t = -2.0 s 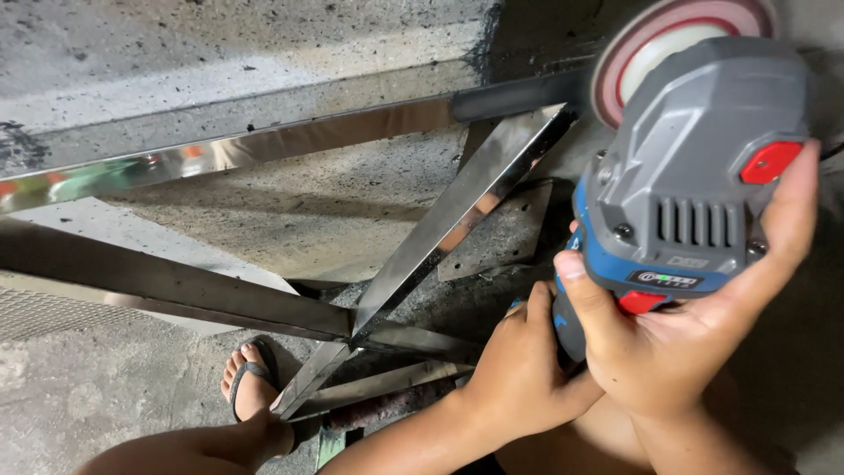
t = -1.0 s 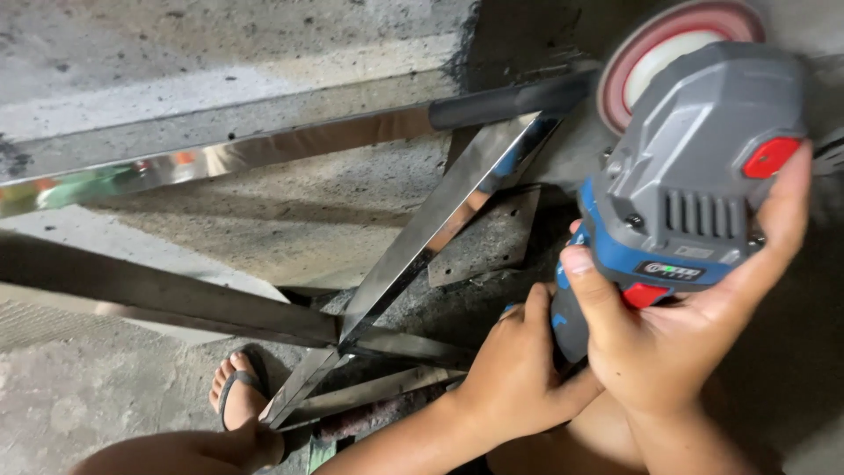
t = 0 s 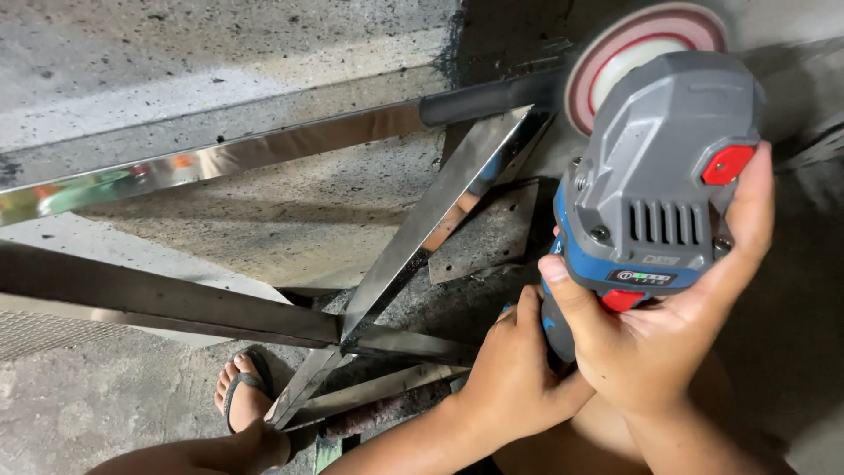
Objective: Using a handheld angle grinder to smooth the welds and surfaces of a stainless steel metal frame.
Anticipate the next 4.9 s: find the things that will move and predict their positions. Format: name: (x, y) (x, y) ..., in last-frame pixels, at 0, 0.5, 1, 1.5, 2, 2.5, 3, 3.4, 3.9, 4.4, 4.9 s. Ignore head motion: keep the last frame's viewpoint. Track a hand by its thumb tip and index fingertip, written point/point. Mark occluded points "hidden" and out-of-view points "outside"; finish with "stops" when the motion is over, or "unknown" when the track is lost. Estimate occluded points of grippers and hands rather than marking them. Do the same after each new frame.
blue and gray cordless angle grinder: (646, 211) (625, 219) (611, 219) (654, 212) (627, 225) (636, 224) (624, 229) (618, 228) (640, 217) (603, 226) (625, 216)
left hand: (597, 363)/(550, 306) (592, 364)/(545, 299) (586, 360)/(537, 302) (604, 365)/(554, 302) (597, 367)/(550, 297) (597, 370)/(551, 308) (596, 371)/(551, 305) (596, 372)/(545, 309) (596, 367)/(547, 304) (589, 365)/(539, 292) (590, 366)/(544, 303)
right hand: (559, 254)/(760, 158) (539, 269)/(732, 166) (529, 276)/(717, 160) (564, 256)/(769, 162) (542, 277)/(729, 171) (551, 274)/(738, 173) (540, 280)/(725, 174) (539, 282)/(719, 173) (549, 264)/(748, 170) (524, 284)/(704, 166) (536, 268)/(735, 167)

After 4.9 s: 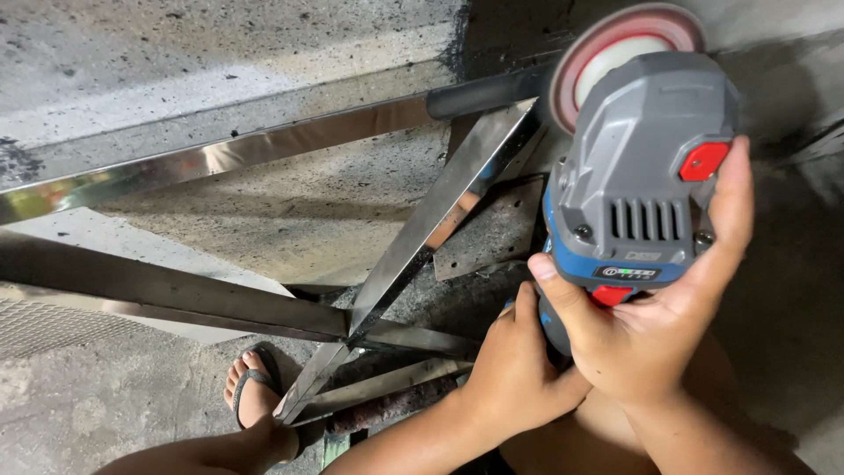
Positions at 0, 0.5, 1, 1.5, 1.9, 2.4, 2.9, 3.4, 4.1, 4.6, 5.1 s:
blue and gray cordless angle grinder: (632, 207) (606, 211) (645, 196) (604, 208) (654, 190) (621, 200) (666, 200) (690, 187) (666, 187) (683, 183) (661, 190)
left hand: (598, 357)/(551, 295) (585, 351)/(540, 292) (596, 352)/(548, 299) (582, 351)/(536, 284) (600, 350)/(552, 300) (581, 349)/(540, 287) (601, 354)/(555, 291) (608, 378)/(570, 275) (603, 371)/(554, 276) (608, 370)/(565, 271) (612, 363)/(557, 292)
right hand: (544, 258)/(741, 154) (525, 268)/(703, 149) (554, 242)/(762, 143) (517, 264)/(710, 146) (560, 234)/(772, 131) (530, 265)/(733, 138) (683, 267)/(679, 184) (726, 239)/(670, 190) (691, 238)/(656, 186) (717, 232)/(674, 178) (685, 244)/(647, 190)

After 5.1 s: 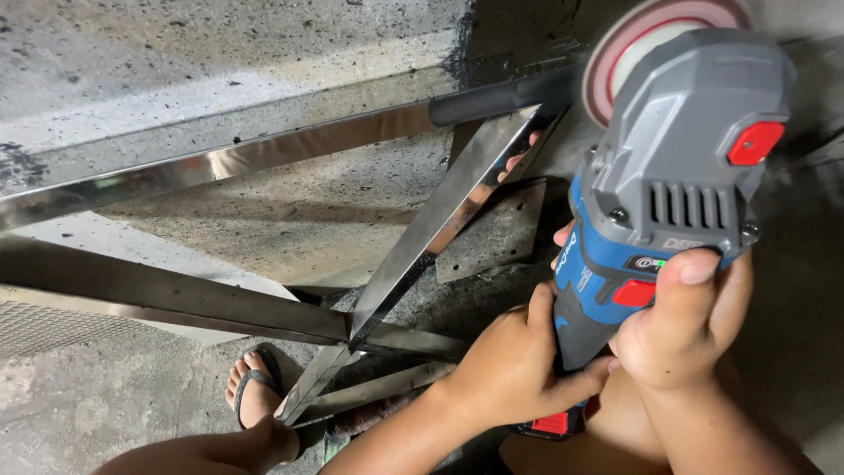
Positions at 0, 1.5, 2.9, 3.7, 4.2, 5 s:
blue and gray cordless angle grinder: (662, 198) (661, 194) (555, 216) (605, 212) (557, 222) (584, 212)
left hand: (611, 371)/(557, 298) (607, 361)/(560, 302) (572, 357)/(519, 294) (595, 364)/(544, 319) (568, 361)/(520, 307) (584, 363)/(531, 308)
right hand: (686, 254)/(648, 198) (683, 248)/(658, 194) (577, 287)/(571, 193) (619, 275)/(630, 189) (576, 292)/(592, 198) (596, 279)/(602, 195)

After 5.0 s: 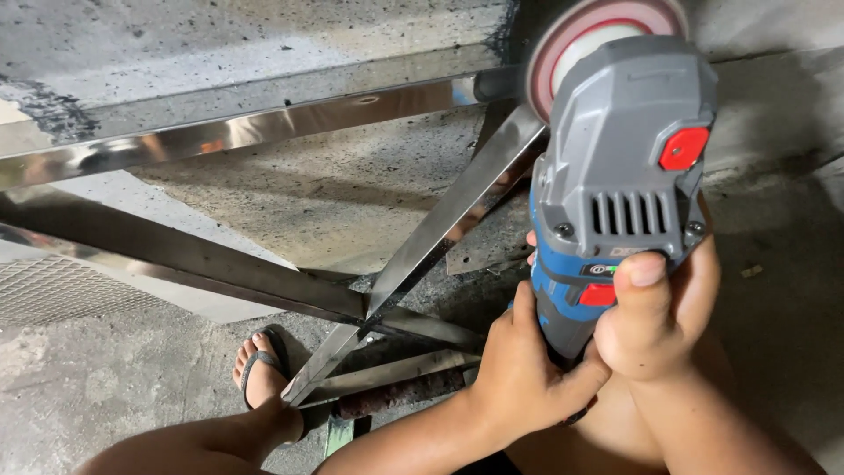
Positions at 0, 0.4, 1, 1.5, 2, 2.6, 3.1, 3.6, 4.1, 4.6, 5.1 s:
blue and gray cordless angle grinder: (615, 199) (641, 204) (596, 209) (558, 214) (622, 206) (646, 213) (605, 220) (570, 221) (624, 207) (634, 208) (587, 219)
left hand: (603, 349)/(550, 296) (619, 356)/(567, 315) (597, 350)/(545, 291) (578, 348)/(532, 291) (609, 357)/(558, 317) (624, 363)/(575, 319) (605, 358)/(557, 310) (590, 353)/(546, 298) (615, 352)/(561, 315) (619, 356)/(568, 317) (595, 354)/(554, 300)
right hand: (631, 258)/(636, 181) (659, 258)/(669, 182) (611, 270)/(636, 174) (581, 278)/(590, 175) (637, 265)/(636, 198) (666, 260)/(665, 193) (623, 276)/(623, 191) (600, 281)/(616, 186) (648, 259)/(630, 188) (660, 262)/(647, 185) (615, 276)/(621, 191)

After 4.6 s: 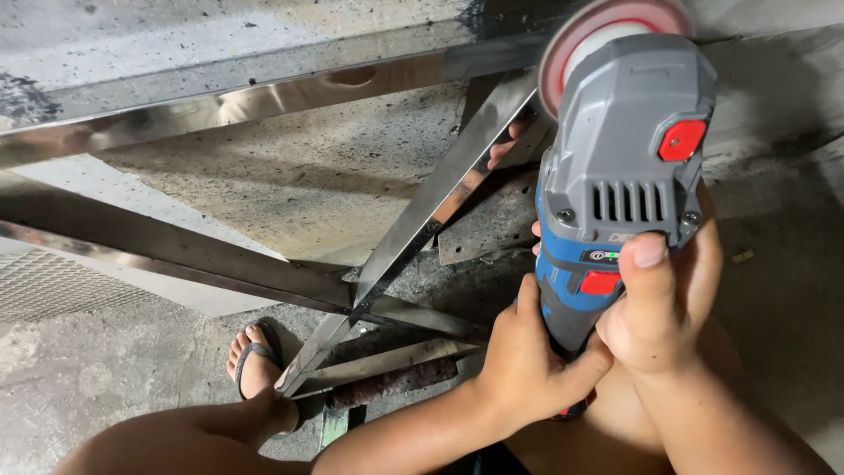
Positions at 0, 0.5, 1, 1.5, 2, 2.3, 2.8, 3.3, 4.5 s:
blue and gray cordless angle grinder: (616, 190) (569, 202) (550, 199) (616, 181) (611, 185) (578, 192) (547, 189) (617, 169) (568, 181)
left hand: (604, 340)/(553, 302) (579, 339)/(539, 285) (569, 335)/(522, 278) (598, 337)/(543, 296) (597, 336)/(543, 301) (581, 334)/(534, 285) (565, 327)/(516, 277) (593, 329)/(539, 290) (572, 324)/(519, 282)
right hand: (637, 242)/(628, 165) (593, 258)/(601, 172) (571, 253)/(562, 167) (636, 230)/(594, 191) (625, 236)/(618, 169) (592, 245)/(612, 166) (566, 252)/(575, 169) (647, 217)/(672, 123) (586, 237)/(604, 150)

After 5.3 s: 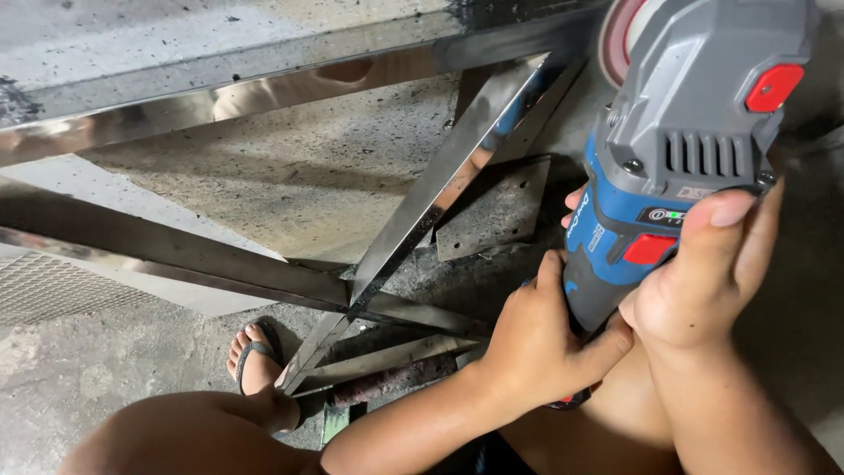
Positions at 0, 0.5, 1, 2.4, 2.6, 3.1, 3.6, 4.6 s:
blue and gray cordless angle grinder: (673, 152) (637, 161) (606, 167) (631, 173) (645, 172) (642, 173) (634, 172) (635, 172)
left hand: (625, 326)/(571, 285) (608, 325)/(554, 288) (596, 323)/(540, 282) (600, 323)/(546, 288) (606, 327)/(552, 289) (606, 326)/(552, 286) (600, 321)/(547, 290) (602, 320)/(549, 288)
right hand: (728, 194)/(717, 123) (676, 205)/(692, 114) (649, 216)/(642, 122) (657, 214)/(631, 152) (673, 209)/(617, 176) (671, 214)/(643, 146) (665, 211)/(600, 172) (662, 210)/(635, 144)

